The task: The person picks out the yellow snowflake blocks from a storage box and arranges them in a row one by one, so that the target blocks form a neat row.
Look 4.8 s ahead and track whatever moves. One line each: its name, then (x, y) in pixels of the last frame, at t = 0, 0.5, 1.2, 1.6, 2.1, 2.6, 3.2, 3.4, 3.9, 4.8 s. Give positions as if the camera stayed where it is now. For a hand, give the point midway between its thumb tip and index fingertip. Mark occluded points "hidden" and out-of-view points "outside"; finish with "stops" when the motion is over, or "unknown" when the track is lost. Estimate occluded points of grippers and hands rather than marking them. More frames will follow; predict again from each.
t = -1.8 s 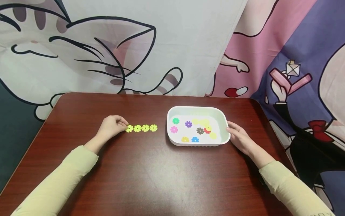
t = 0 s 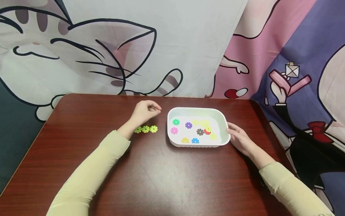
yellow snowflake block: (196, 123) (196, 123) (196, 123) (196, 123) (196, 123) (196, 123) (196, 124) (197, 124) (196, 120) (174, 112)
left hand: (159, 111) (176, 110) (193, 116) (196, 118) (198, 121) (197, 123) (197, 125) (198, 124) (198, 121) (175, 113)

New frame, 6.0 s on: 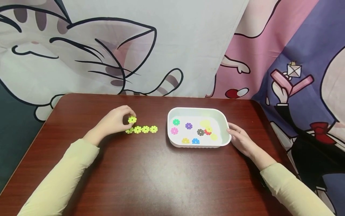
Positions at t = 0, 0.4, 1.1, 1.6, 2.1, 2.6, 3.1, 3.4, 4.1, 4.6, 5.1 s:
yellow snowflake block: (132, 120) (122, 125) (120, 129) stops
left hand: (132, 121) (121, 126) (121, 130) (121, 130) (126, 123) (138, 116) (158, 112) (170, 112) (193, 117) (207, 124) (213, 132)

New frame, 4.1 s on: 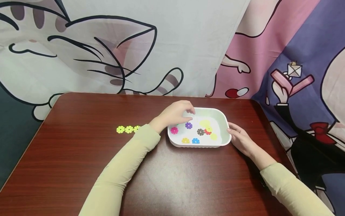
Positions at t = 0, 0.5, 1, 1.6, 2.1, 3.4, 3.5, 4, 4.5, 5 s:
left hand: (193, 117) (207, 124) (213, 132) (214, 131) (217, 128) (214, 137) stops

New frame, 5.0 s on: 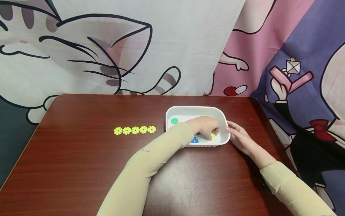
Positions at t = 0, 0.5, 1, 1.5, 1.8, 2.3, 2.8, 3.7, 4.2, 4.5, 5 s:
yellow snowflake block: (212, 137) (213, 134) (221, 123) (210, 109) (198, 104) (183, 106) (161, 113) (120, 122) (106, 128) (108, 130) (108, 131)
left hand: (213, 137) (215, 133) (223, 121) (211, 106) (198, 101) (181, 103) (158, 109) (116, 119) (103, 125) (105, 127) (104, 128)

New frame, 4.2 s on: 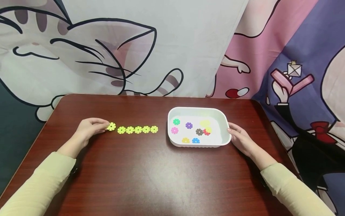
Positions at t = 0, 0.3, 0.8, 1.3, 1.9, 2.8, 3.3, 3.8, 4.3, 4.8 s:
left hand: (108, 124) (109, 126) (109, 127) (110, 128) (110, 128) (123, 114) (145, 109) (168, 111) (189, 115) (203, 121)

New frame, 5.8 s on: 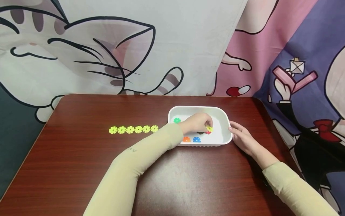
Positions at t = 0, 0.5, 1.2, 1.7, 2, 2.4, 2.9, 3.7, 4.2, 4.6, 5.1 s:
yellow snowflake block: (210, 129) (210, 129) (211, 129) (211, 126) (210, 123) (206, 116) (191, 110) (159, 115) (142, 120) (133, 124) (120, 127)
left hand: (210, 129) (210, 129) (209, 130) (211, 126) (211, 121) (206, 115) (189, 108) (157, 112) (139, 118) (130, 123) (116, 126)

